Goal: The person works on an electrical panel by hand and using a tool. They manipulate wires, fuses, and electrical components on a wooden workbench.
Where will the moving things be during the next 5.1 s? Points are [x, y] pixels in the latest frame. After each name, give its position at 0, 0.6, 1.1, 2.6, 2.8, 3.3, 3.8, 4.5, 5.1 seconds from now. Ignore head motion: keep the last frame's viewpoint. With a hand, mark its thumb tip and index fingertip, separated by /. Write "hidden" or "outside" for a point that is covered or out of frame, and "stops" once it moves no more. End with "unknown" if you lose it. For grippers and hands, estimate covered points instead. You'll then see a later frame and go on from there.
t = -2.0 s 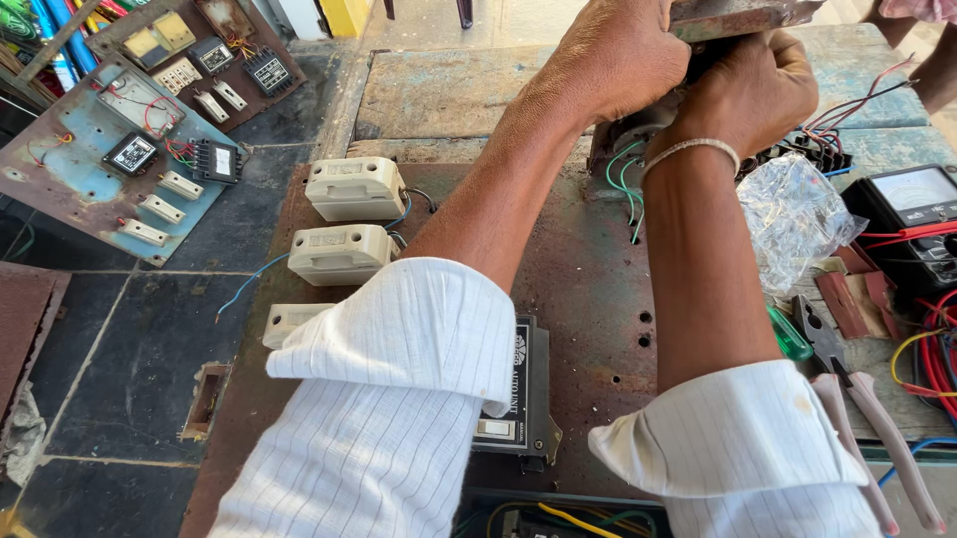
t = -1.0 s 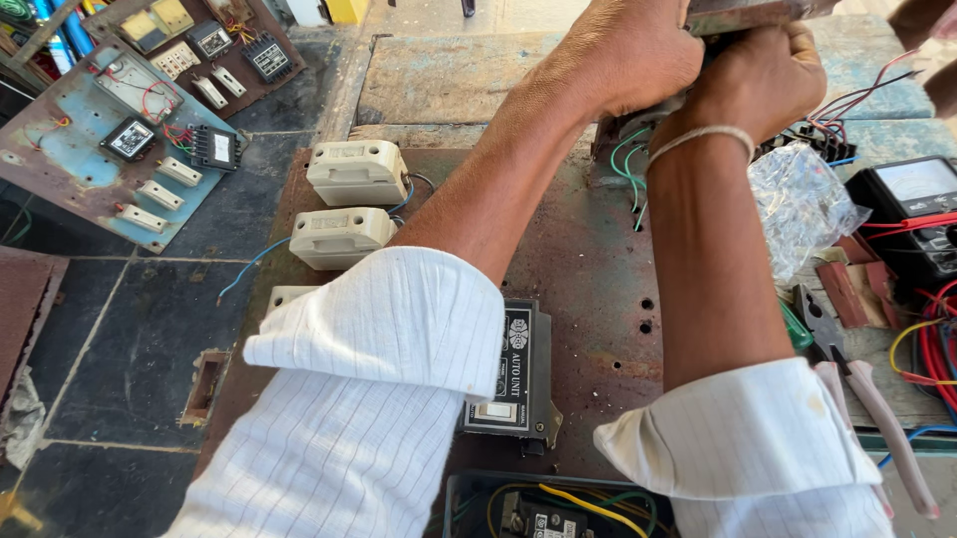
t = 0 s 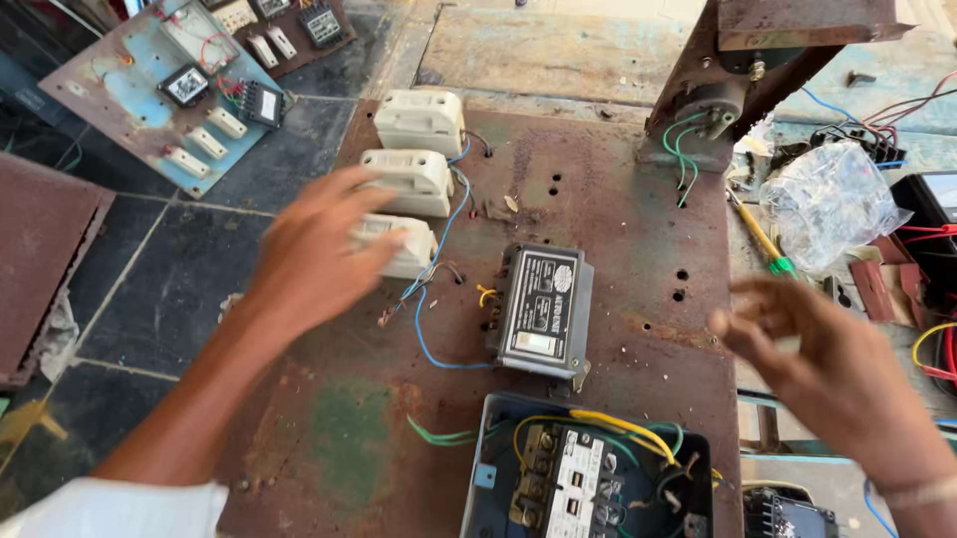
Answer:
rusty metal electrical panel with fuses and meter bracket: [478, 299] [485, 295] [477, 321] [488, 351] stops
pink-handled pliers: [811, 327] [811, 327] [811, 327] [811, 327] [804, 311] [786, 272] [831, 267] [652, 164] [657, 149]
left hand: [407, 238]/[391, 198] [282, 331]/[302, 356] [259, 397]/[265, 415] [359, 311]/[348, 260] [633, 156]/[630, 52] [698, 29]/outside [693, 32]/outside [692, 51]/[653, 7] [682, 54]/[653, 16]
right hand: [719, 327]/[741, 289] [704, 418]/[724, 378] [719, 416]/[726, 367] [826, 88]/[849, 42] [785, 37]/[802, 9] [745, 286]/[805, 250] [806, 300]/[795, 305] [640, 217]/[627, 221] [665, 188]/[610, 158]

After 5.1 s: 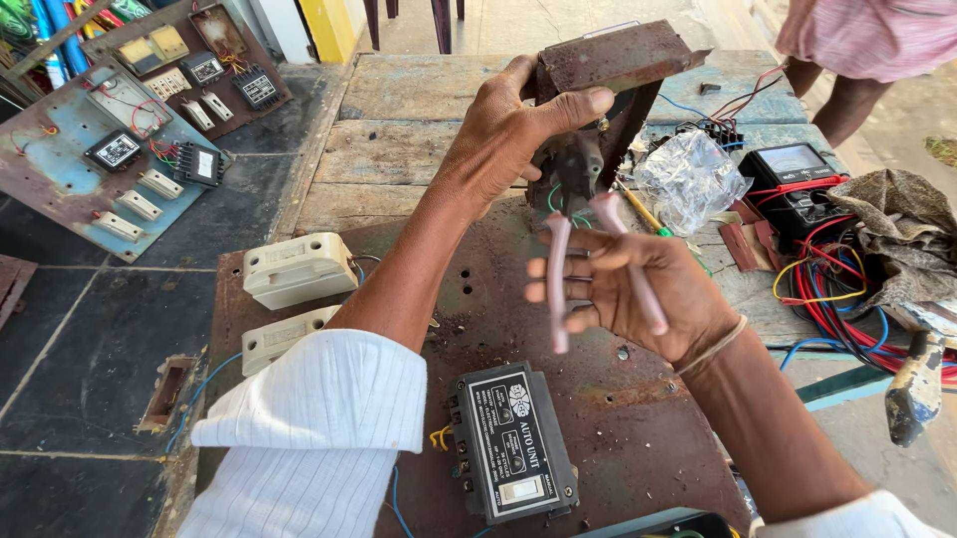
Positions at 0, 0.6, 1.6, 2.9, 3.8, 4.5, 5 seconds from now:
left hand: [595, 116]/[562, 69] [604, 121]/[566, 74] [607, 109]/[538, 58] [605, 119]/[539, 56] [605, 121]/[552, 64] [602, 123]/[555, 59] [602, 126]/[563, 72]
right hand: [600, 251]/[540, 221] [582, 270]/[588, 269] [576, 274]/[571, 254] [597, 274]/[550, 228] [583, 274]/[562, 246] [598, 260]/[544, 226] [584, 268]/[598, 257]

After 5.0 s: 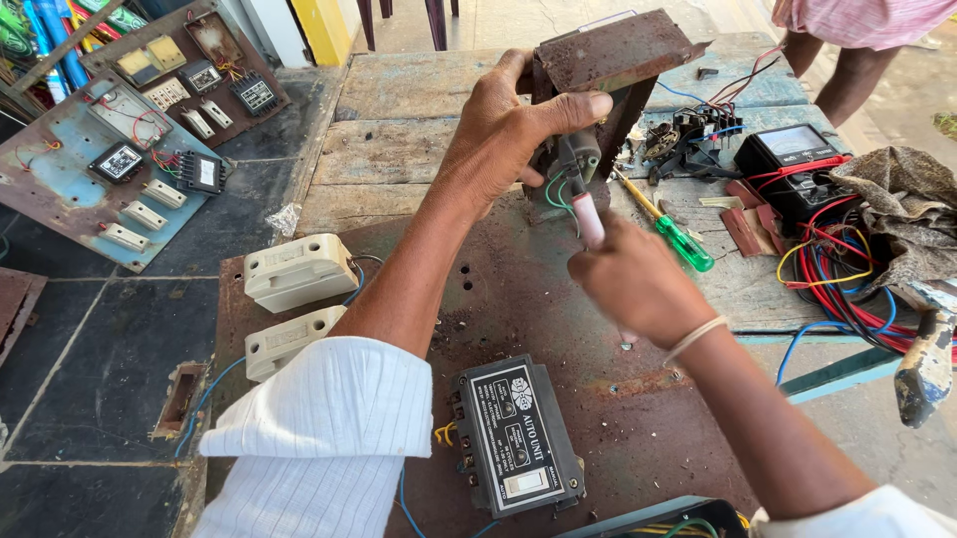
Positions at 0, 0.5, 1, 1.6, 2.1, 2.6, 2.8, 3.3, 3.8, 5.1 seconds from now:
right hand: [582, 260]/[596, 248] [585, 261]/[609, 248] [610, 250]/[551, 221] [574, 266]/[600, 252] [593, 236]/[553, 233] [577, 260]/[604, 247] [585, 262]/[614, 235] [579, 269]/[563, 241] [587, 262]/[626, 224] [589, 261]/[627, 229]

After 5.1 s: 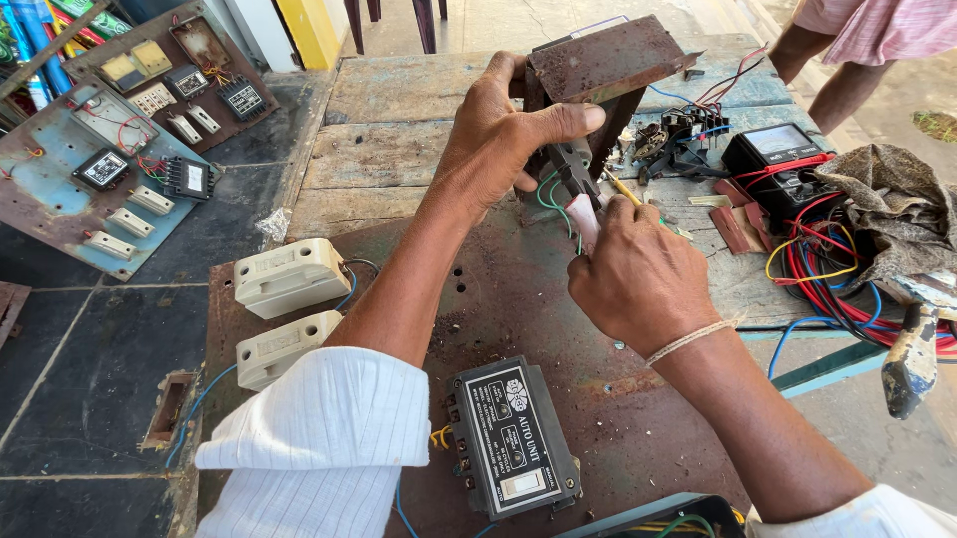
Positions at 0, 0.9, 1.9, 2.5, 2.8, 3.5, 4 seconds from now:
pink-handled pliers: [585, 214] [585, 221] [591, 214] [648, 194] [648, 186] stops
left hand: [591, 124]/[547, 65] [590, 122]/[538, 64] [590, 122]/[533, 62] [587, 107]/[520, 55] [587, 111]/[507, 51] [586, 108]/[507, 51] [584, 117]/[522, 57]
right hand: [585, 261]/[622, 229] [570, 261]/[582, 262] [601, 238]/[550, 223] [641, 238]/[670, 202] [647, 234]/[681, 192] [635, 237]/[618, 231] [651, 233]/[690, 187]

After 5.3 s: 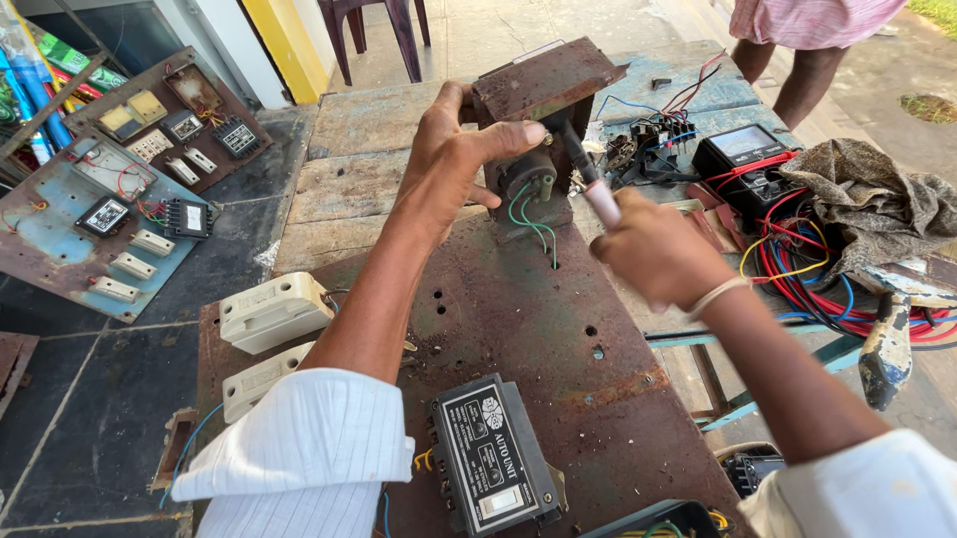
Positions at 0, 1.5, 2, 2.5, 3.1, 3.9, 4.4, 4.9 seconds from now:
pink-handled pliers: [603, 200] [608, 199] [602, 198] [611, 199] [594, 201] [602, 203] [589, 263] [541, 254]
left hand: [530, 136]/[457, 85] [526, 136]/[455, 84] [525, 137]/[471, 85] [532, 135]/[465, 81] [523, 137]/[468, 86] [518, 135]/[456, 83] [517, 115]/[449, 83] [513, 106]/[467, 63]
right hand: [621, 236]/[645, 194] [597, 242]/[586, 232] [610, 242]/[639, 202] [607, 237]/[585, 210] [589, 241]/[611, 234] [626, 224]/[560, 218] [598, 297]/[572, 276] [548, 330]/[521, 242]

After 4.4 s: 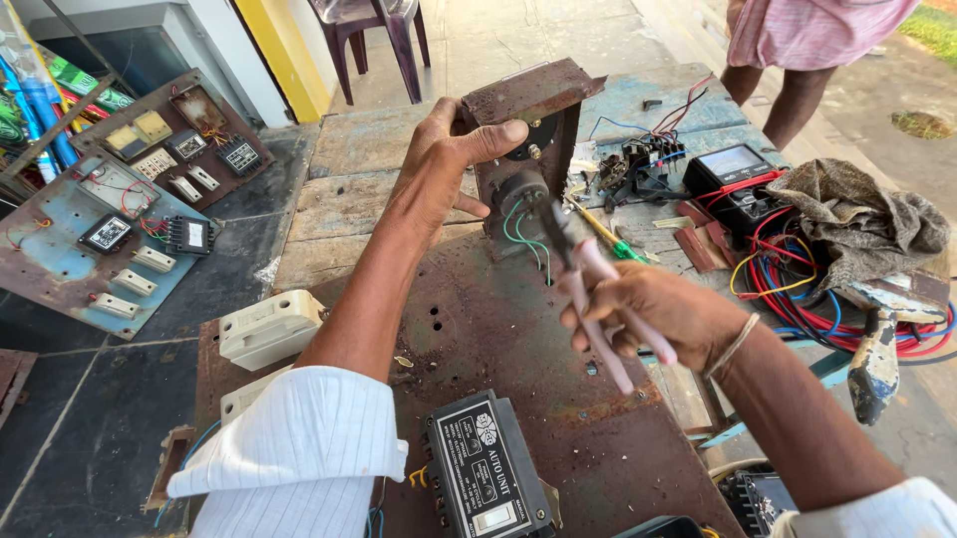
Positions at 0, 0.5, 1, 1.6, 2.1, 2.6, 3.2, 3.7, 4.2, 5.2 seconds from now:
pink-handled pliers: [585, 276] [537, 268] [533, 208] [533, 182] [543, 167] [504, 183] [529, 171] stops
left hand: [513, 135]/[449, 104] [508, 127]/[466, 85] [483, 112]/[480, 100] [487, 107]/[486, 104] [491, 112]/[493, 111] [488, 104]/[490, 107] [490, 111]/[494, 108] [487, 107]/[488, 109] [490, 109]/[490, 109] [489, 114]/[492, 111]
right hand: [593, 310]/[568, 289] [544, 342]/[517, 257] [530, 265]/[538, 227] [548, 223]/[546, 240] [574, 199]/[572, 221] [528, 204]/[482, 186] [552, 193]/[540, 222] [547, 212]/[509, 193] [535, 217]/[531, 230] [535, 210]/[536, 234]

